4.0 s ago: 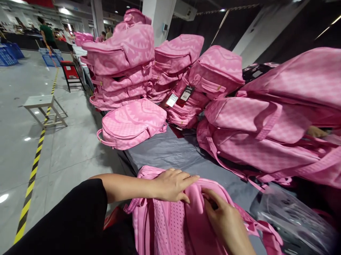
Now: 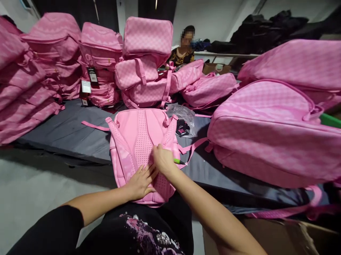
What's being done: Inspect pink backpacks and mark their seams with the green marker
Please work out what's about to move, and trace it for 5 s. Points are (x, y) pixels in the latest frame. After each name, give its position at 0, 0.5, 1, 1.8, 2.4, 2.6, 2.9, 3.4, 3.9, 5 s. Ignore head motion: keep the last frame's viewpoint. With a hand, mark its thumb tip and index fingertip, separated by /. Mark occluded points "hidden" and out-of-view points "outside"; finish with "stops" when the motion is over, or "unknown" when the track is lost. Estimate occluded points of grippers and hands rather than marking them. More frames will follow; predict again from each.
pink checkered backpack: (144, 152) (152, 154) (151, 155) (151, 151) (152, 147) (153, 146) (152, 145) (155, 140) (156, 141) (150, 157)
left hand: (156, 190)/(161, 173) (163, 179)/(169, 172) (182, 148)/(174, 142) (174, 151)/(175, 145) (173, 148)/(171, 146) (173, 149)/(171, 145) (171, 149)/(170, 145) (170, 147)/(165, 146) (170, 146)/(166, 145) (157, 112)/(151, 117)
right hand: (160, 148)/(156, 148) (179, 150)/(185, 148) (180, 152)/(185, 151) (181, 152)/(187, 151) (179, 145)/(181, 151) (177, 143)/(180, 147) (175, 141)/(175, 144) (179, 143)/(182, 151) (174, 140)/(173, 143) (167, 131)/(167, 134)

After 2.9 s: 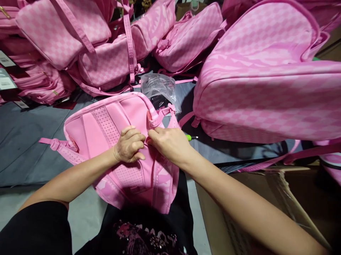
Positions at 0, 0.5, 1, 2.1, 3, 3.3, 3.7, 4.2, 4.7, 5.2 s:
pink checkered backpack: (124, 150) (124, 145) (125, 146) (127, 164) (118, 156) (122, 152) stops
green marker: (189, 137) (189, 137) (189, 137) (189, 137) (161, 139) (176, 141) (178, 152) (174, 147) (177, 145) (179, 142)
left hand: (144, 159)/(143, 149) (142, 161)/(138, 154) (141, 159)/(139, 151) (117, 100)/(114, 108) (147, 148)/(148, 147) (143, 129)/(145, 121) (148, 148)/(143, 139) (150, 147)/(145, 145) (149, 146)/(145, 145) (147, 146)/(144, 147)
right hand: (151, 137)/(153, 138) (155, 141)/(162, 147) (149, 137)/(149, 141) (137, 126)/(139, 128) (142, 129)/(142, 122) (168, 134)/(160, 128) (160, 141)/(161, 146) (154, 141)/(157, 146) (154, 140)/(157, 145) (155, 138)/(158, 144)

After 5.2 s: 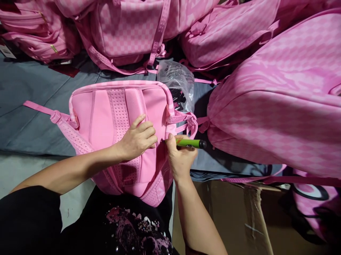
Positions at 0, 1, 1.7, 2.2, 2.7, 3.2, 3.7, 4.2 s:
pink checkered backpack: (125, 138) (127, 158) (145, 237) (139, 187) (142, 178) (142, 175) (142, 170) (140, 167)
green marker: (187, 143) (181, 149) outside (166, 188) (165, 187) (179, 168) (170, 160) (171, 159)
left hand: (158, 141)/(152, 140) (156, 142)/(149, 140) (155, 232)/(139, 209) (154, 149)/(178, 127) (152, 146)/(183, 127) (157, 139)/(176, 123) (155, 139)/(170, 117) (155, 134)/(171, 117)
right hand: (168, 134)/(169, 141) (165, 141)/(166, 145) (172, 217)/(179, 247) (159, 179)/(159, 170) (158, 175)/(156, 168) (167, 164)/(172, 154) (161, 162)/(154, 155) (164, 161)/(159, 157)

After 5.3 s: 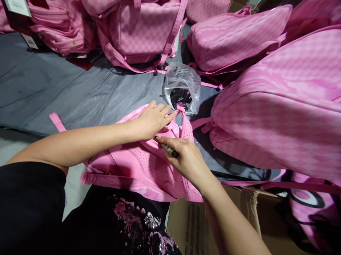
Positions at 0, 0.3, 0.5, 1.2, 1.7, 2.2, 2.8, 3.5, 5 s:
pink checkered backpack: (144, 154) (143, 155) (142, 155) (146, 159) (148, 171) (151, 169) (154, 167) (150, 161) (148, 159)
green marker: (168, 149) (169, 149) (167, 147) (167, 151) (156, 162) (156, 153) (157, 150) (153, 142) (153, 141)
left hand: (163, 128)/(177, 112) (162, 125)/(176, 112) (162, 124)/(176, 112) (148, 131)/(173, 109) (137, 130)/(160, 101) (138, 127)/(170, 110) (135, 127)/(156, 100) (136, 124)/(155, 100) (137, 123)/(155, 101)
right hand: (167, 150)/(158, 143) (165, 149)/(160, 143) (163, 148)/(161, 142) (161, 150)/(158, 144) (150, 162)/(147, 158) (150, 153)/(147, 146) (152, 150)/(149, 142) (148, 141)/(146, 134) (147, 141)/(144, 132)

